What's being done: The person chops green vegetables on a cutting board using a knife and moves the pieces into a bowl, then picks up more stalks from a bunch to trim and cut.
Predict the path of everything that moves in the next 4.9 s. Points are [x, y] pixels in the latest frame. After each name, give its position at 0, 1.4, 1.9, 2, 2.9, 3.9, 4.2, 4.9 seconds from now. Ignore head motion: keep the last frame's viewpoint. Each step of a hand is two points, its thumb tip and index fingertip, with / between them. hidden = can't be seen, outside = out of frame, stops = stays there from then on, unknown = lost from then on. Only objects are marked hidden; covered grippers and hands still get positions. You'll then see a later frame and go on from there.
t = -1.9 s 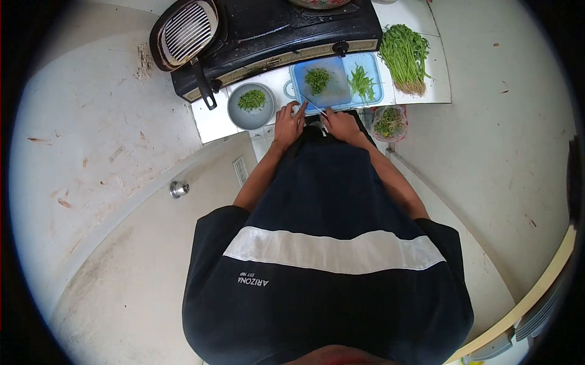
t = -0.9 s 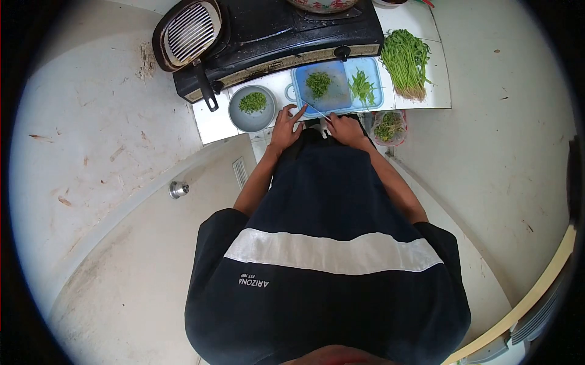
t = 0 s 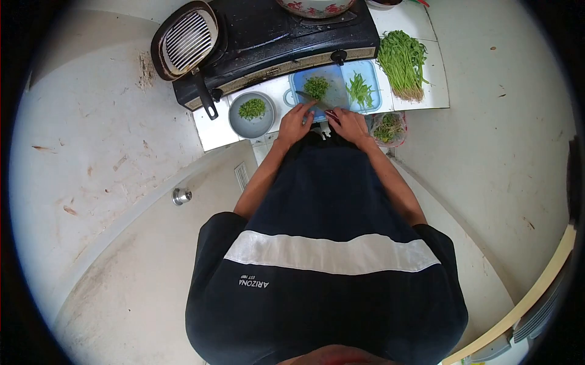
kitchen knife with red handle: [317, 103] [323, 106] [321, 98] [320, 95] [347, 94] [414, 130] [412, 127] [407, 119]
left hand: [311, 113]/[314, 98] [299, 103]/[289, 86] [294, 102]/[296, 94] [296, 101]/[297, 92] [317, 99]/[316, 78] [374, 97]/[376, 95] [370, 105]/[373, 103] [373, 84]/[375, 83]
right hand: [329, 117]/[336, 114] [333, 116]/[338, 114] [333, 106]/[338, 101] [333, 104]/[338, 99] [354, 112]/[359, 110] [410, 137]/[410, 141] [409, 133]/[410, 136] [405, 128]/[405, 131]

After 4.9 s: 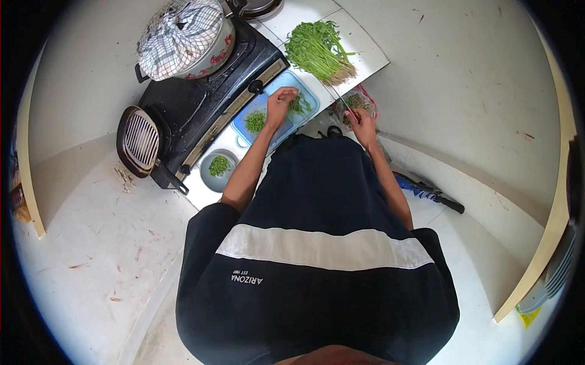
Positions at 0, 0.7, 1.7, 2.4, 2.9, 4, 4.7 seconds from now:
kitchen knife with red handle: [346, 103] [314, 75] [246, 103] [268, 119] [271, 131] stops
small sprig of green leaves: [287, 98] [282, 102] [230, 145] [241, 142] [250, 160] [257, 146] [256, 144]
left hand: [295, 93]/[297, 91] [292, 97]/[293, 94] [240, 148]/[235, 143] [242, 141]/[242, 140] [248, 156]/[249, 156] [255, 144]/[254, 142] [258, 147]/[256, 140]
right hand: [347, 112]/[351, 114] [314, 96]/[315, 96] [249, 122]/[254, 121] [275, 122]/[282, 118] [280, 130]/[278, 119] [277, 131]/[284, 125] [279, 134]/[283, 127]

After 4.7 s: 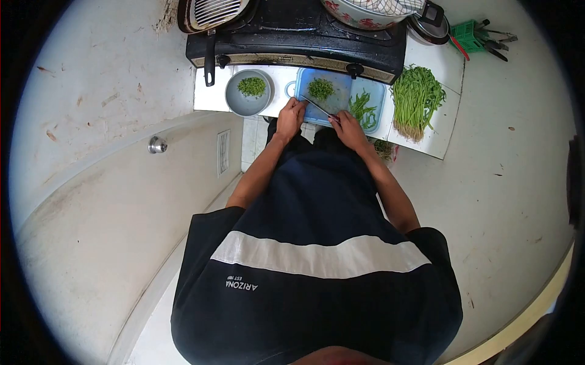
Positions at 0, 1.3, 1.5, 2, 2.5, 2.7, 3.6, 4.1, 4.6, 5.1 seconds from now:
right hand: [330, 120]/[337, 118] [322, 118]/[329, 117] stops

